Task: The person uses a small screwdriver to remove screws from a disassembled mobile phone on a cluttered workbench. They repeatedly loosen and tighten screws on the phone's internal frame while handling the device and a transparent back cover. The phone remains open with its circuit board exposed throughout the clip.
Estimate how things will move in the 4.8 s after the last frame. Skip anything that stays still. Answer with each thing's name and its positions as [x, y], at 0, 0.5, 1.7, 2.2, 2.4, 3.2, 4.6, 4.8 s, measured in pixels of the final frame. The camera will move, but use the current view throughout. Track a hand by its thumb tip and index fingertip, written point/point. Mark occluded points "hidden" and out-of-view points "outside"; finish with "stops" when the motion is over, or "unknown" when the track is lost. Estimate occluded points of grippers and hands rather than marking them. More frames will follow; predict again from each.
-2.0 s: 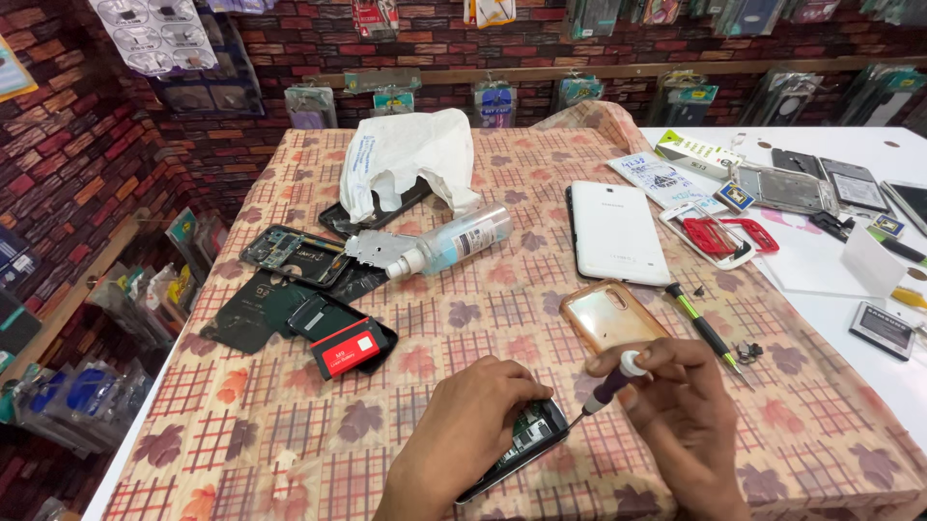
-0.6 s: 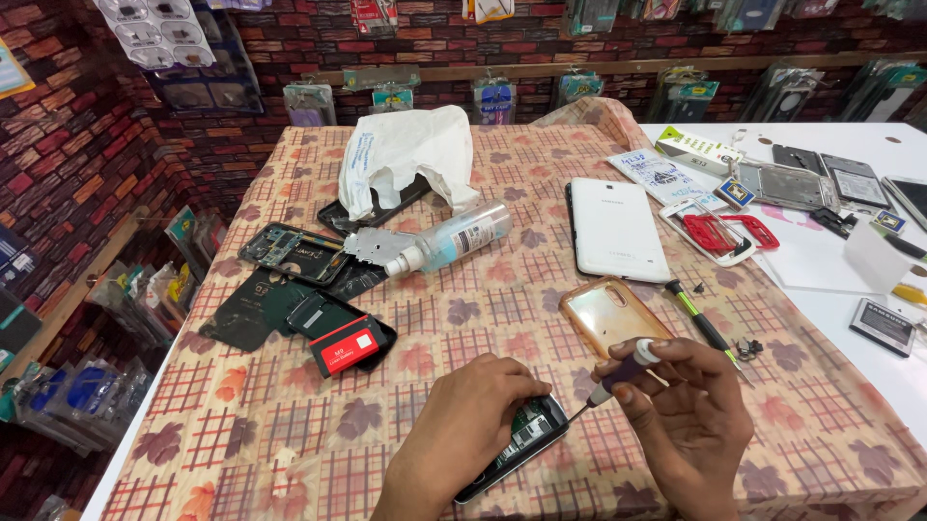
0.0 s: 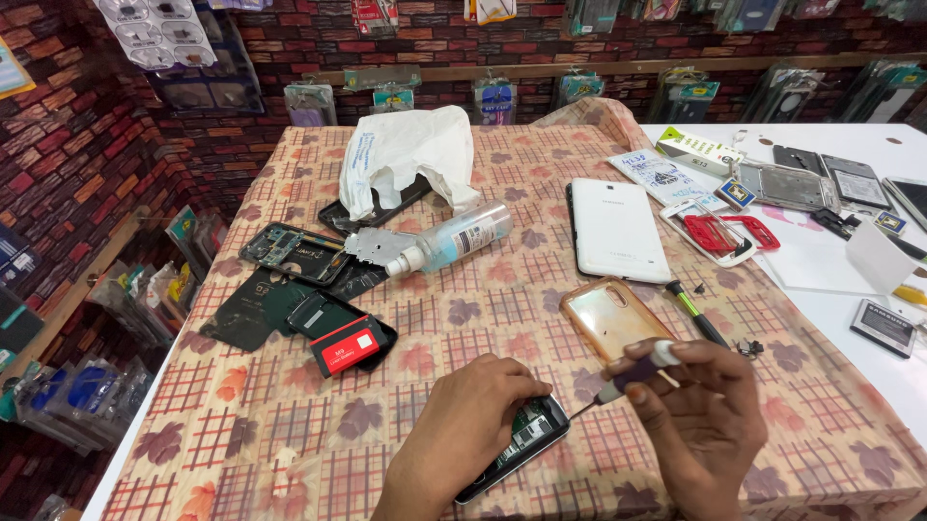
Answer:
small purple and white screwdriver: [629, 378] [688, 343] [633, 406] [627, 405] [620, 409] [598, 435] [600, 413] [596, 411]
small black phone with exposed circuit board: [517, 440] [522, 423] [517, 411] stops
left hand: [514, 406]/[539, 395] [501, 383]/[505, 354] [516, 459]/[545, 424] [518, 457]/[544, 426] [517, 457]/[543, 426] [531, 469]/[540, 427] [554, 451]/[554, 440] [550, 453]/[550, 447]
right hand: [635, 384]/[673, 347] [681, 348]/[739, 345] [635, 411]/[686, 372] [628, 411]/[670, 371] [622, 418]/[656, 375] [595, 458]/[626, 421] [596, 422]/[618, 392] [620, 411]/[619, 388]

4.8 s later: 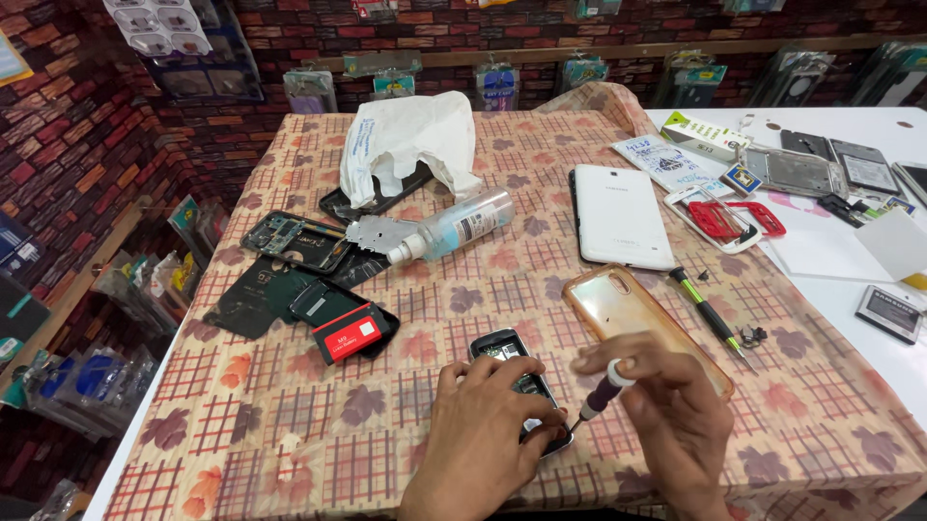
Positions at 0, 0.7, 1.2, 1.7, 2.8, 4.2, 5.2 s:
small purple and white screwdriver: [601, 395] [623, 395] [702, 346] [702, 347] [709, 427] [651, 491] [627, 473]
small black phone with exposed circuit board: [521, 392] [523, 391] [518, 395] [523, 392] [521, 412] [533, 407] [528, 403]
left hand: [554, 437]/[554, 431] [556, 435]/[556, 426] [544, 441]/[555, 423] [510, 428]/[544, 400] [555, 448]/[550, 421] [582, 446]/[560, 368] [575, 430]/[554, 369]
right hand: [625, 395]/[625, 372] [645, 392]/[664, 357] [721, 343]/[774, 335] [714, 344]/[768, 341] [732, 428]/[797, 428] [663, 501]/[675, 498] [655, 517]/[645, 492]

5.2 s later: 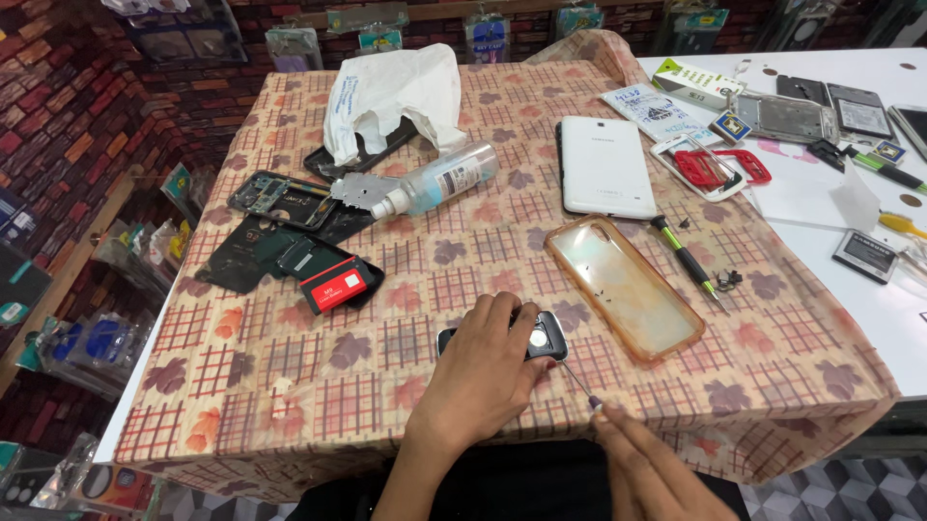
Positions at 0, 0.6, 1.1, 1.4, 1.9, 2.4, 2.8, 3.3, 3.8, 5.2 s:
small purple and white screwdriver: [595, 404] [606, 391] [609, 386] [616, 363] [604, 363] [593, 373] [611, 385] [519, 376] [545, 340] [528, 358]
small black phone with exposed circuit board: [504, 342] [501, 345] [502, 345] [500, 344] [499, 343] [498, 343] [501, 353] [485, 349] [498, 320] [511, 340]
left hand: [547, 365]/[530, 311] [546, 367]/[529, 313] [546, 368]/[528, 313] [544, 365]/[529, 311] [539, 363]/[527, 313] [537, 362]/[527, 312] [538, 383]/[530, 314] [457, 390]/[445, 319] [517, 351]/[478, 276] [526, 379]/[499, 309]
right hand: [620, 442]/[611, 420] [628, 421]/[618, 399] [635, 423]/[618, 395] [646, 388]/[623, 360] [660, 388]/[601, 360] [635, 424]/[594, 369] [627, 410]/[600, 367] [512, 392]/[502, 351] [534, 348]/[532, 320] [530, 382]/[506, 304]

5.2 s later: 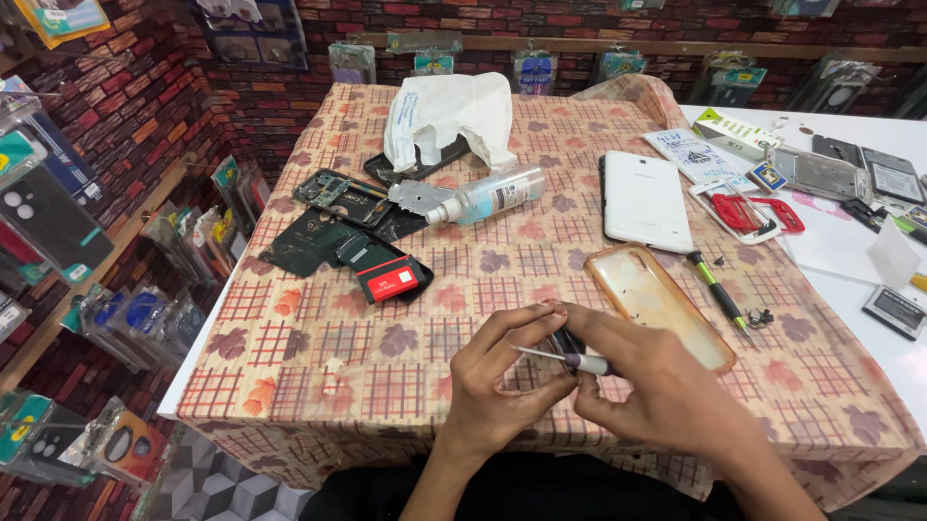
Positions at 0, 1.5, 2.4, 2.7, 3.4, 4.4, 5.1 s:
small purple and white screwdriver: [581, 362] [588, 355] [579, 355] [604, 354] [640, 396] [633, 388] [632, 345]
small black phone with exposed circuit board: [566, 343] [551, 338] [557, 330] [563, 336] [589, 355] [586, 323] [595, 328]
left hand: [577, 382]/[560, 312] [563, 358]/[563, 344] [559, 365]/[551, 335] [574, 365]/[556, 319] [582, 376]/[562, 313] [588, 369]/[578, 318] [600, 389]/[586, 323]
right hand: [580, 385]/[564, 310] [575, 376]/[561, 314] [568, 363]/[559, 324] [588, 353]/[575, 316] [615, 387]/[604, 353] [595, 375]/[595, 349] [596, 372]/[595, 351]

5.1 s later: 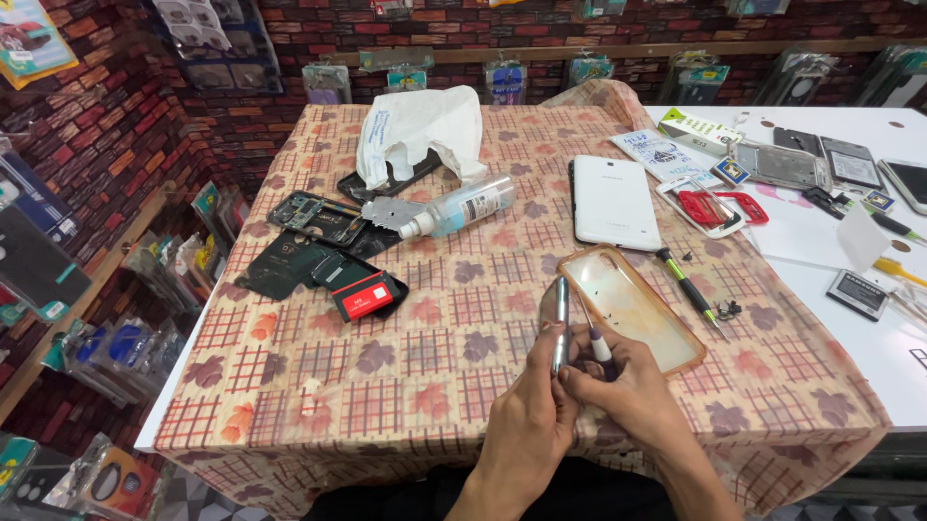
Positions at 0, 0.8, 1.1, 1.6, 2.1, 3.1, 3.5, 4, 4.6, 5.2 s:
small purple and white screwdriver: [598, 344] [598, 344] [598, 356] [597, 359] [598, 354] [546, 384] [585, 311] [610, 308] [608, 321] [610, 323]
small black phone with exposed circuit board: [561, 330] [547, 328] [546, 333] [556, 328] [515, 331] [502, 326] [520, 332] [549, 343] [543, 352] [541, 354]
left hand: [568, 390]/[549, 326] [574, 393]/[544, 321] [586, 405]/[534, 318] [578, 386]/[539, 320] [519, 369]/[479, 294] [496, 339]/[494, 307] [508, 344]/[509, 305] [535, 356]/[541, 315] [524, 344]/[533, 319] [520, 346]/[524, 322]
right hand: [565, 373]/[564, 353] [572, 374]/[565, 356] [572, 389]/[568, 367] [570, 390]/[564, 355] [583, 389]/[563, 348] [519, 395]/[522, 354] [553, 312]/[554, 278] [588, 309]/[580, 307] [579, 328]/[588, 326] [578, 331]/[589, 326]

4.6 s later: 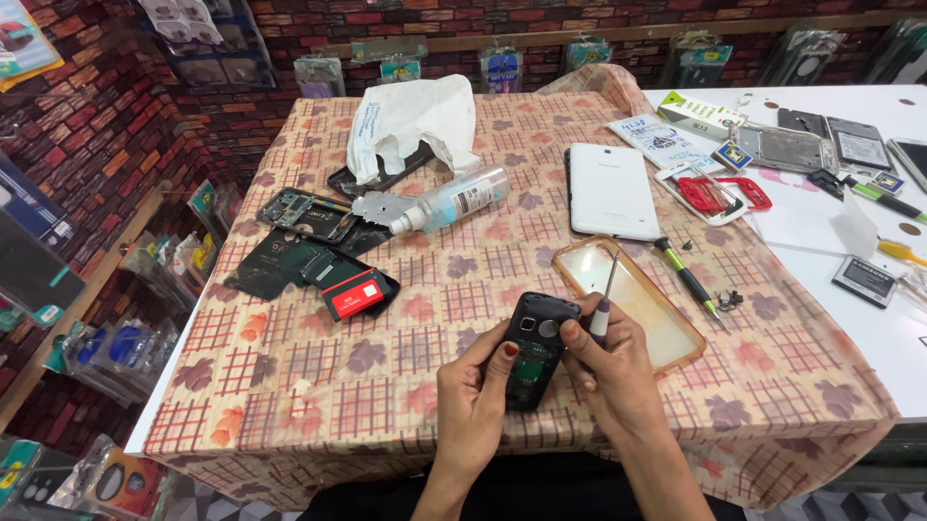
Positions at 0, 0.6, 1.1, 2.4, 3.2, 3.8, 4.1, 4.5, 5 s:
small purple and white screwdriver: [601, 316] [604, 318] [589, 315] [540, 347] [736, 271] [708, 317] [702, 315] [702, 315] [704, 343]
small black phone with exposed circuit board: [535, 349] [532, 352] [519, 349] [491, 351] [504, 349] [526, 353] stops
left hand: [514, 342]/[525, 315] [510, 344]/[516, 319] [499, 395]/[500, 315] [496, 372]/[476, 322] [511, 381]/[479, 322] [535, 388]/[505, 323] [536, 387]/[503, 324] [535, 387]/[503, 323] [543, 397]/[499, 324]
right hand: [571, 324]/[582, 321] [571, 326]/[583, 321] [555, 315]/[552, 308] [521, 353]/[525, 328] [728, 301]/[683, 268] [670, 290]/[674, 310] [665, 288]/[671, 309] [667, 289]/[670, 309] [674, 317]/[674, 335]

